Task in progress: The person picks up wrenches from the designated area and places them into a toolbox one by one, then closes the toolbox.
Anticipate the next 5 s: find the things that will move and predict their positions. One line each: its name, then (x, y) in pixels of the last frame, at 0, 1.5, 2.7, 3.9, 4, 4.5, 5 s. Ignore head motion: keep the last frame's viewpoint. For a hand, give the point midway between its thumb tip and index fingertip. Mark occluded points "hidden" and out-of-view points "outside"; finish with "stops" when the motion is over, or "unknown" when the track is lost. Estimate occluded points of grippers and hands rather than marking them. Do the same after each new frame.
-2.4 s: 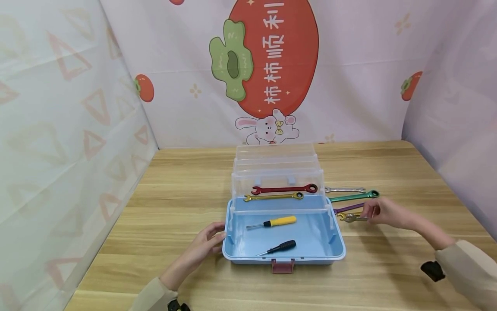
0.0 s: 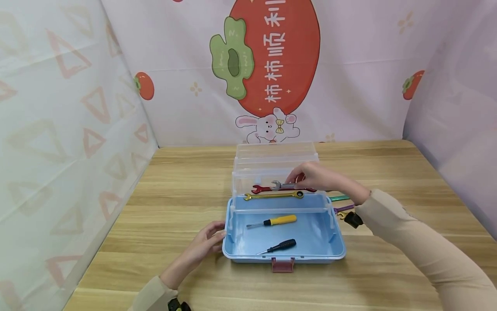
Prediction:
silver open-end wrench: (294, 186) (286, 200) (284, 201) (286, 201) stops
right hand: (291, 186) (281, 202) (278, 203) (278, 199) (279, 198) (287, 194) (300, 188)

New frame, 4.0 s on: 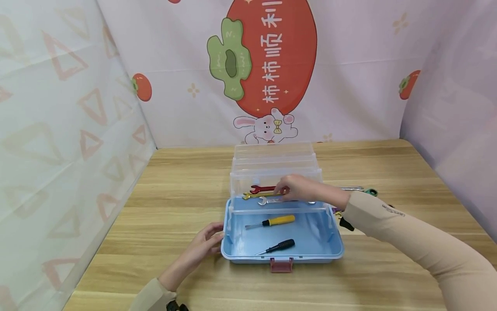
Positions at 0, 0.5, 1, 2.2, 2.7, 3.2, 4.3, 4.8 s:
right hand: (278, 199) (286, 194) (298, 188) (340, 188) (350, 197) (355, 207) (357, 214) (357, 215)

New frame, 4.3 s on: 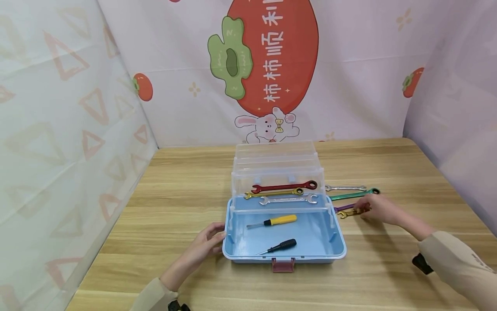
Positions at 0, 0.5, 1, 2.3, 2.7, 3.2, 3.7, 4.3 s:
gold ratchet wrench: (362, 212) (362, 212) (362, 212) (362, 214) (362, 215) (363, 211) (365, 205) (360, 190)
right hand: (359, 214) (360, 215) (359, 214) (361, 218) (361, 218) (363, 213) (365, 206) (361, 192)

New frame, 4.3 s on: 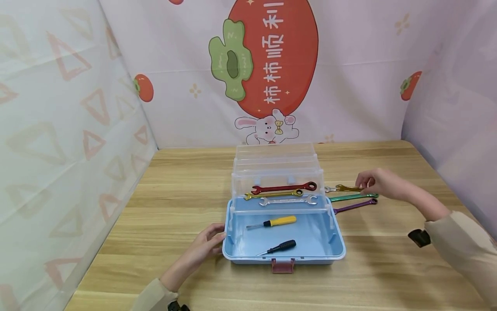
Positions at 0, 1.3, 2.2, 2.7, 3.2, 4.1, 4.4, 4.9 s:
gold ratchet wrench: (360, 189) (310, 181) (286, 186) (276, 194) (273, 202) (273, 206) stops
right hand: (360, 193) (309, 184) (281, 189) (269, 197) (263, 206) stops

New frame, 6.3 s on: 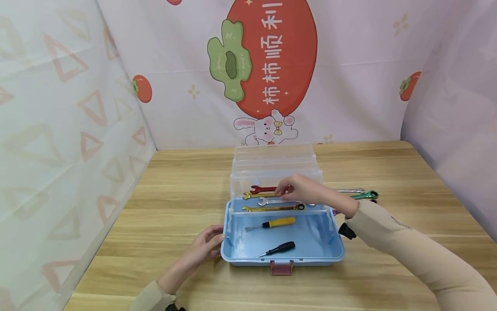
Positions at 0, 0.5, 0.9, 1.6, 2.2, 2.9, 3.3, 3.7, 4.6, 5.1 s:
purple ratchet wrench: (335, 212) (335, 212) (335, 212) (335, 212) (335, 212) (350, 209) (351, 209) (353, 209) (361, 213) (364, 208)
right hand: (278, 198) (293, 192) (307, 188) (331, 188) (342, 202) (348, 209) (347, 210) (348, 211) (352, 213) (354, 209)

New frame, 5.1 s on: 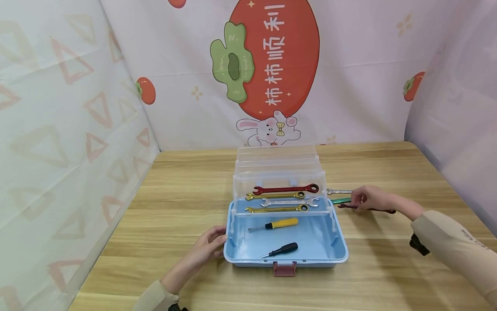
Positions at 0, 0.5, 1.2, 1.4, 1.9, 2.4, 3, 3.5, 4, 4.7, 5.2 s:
purple ratchet wrench: (367, 208) (369, 198) (367, 179) (365, 174) (351, 165) (329, 158) (304, 158) (286, 165) (280, 171) (279, 174) (279, 175)
right hand: (358, 209) (360, 199) (358, 180) (355, 175) (341, 165) (320, 159) (295, 160) (277, 166) (270, 172) stops

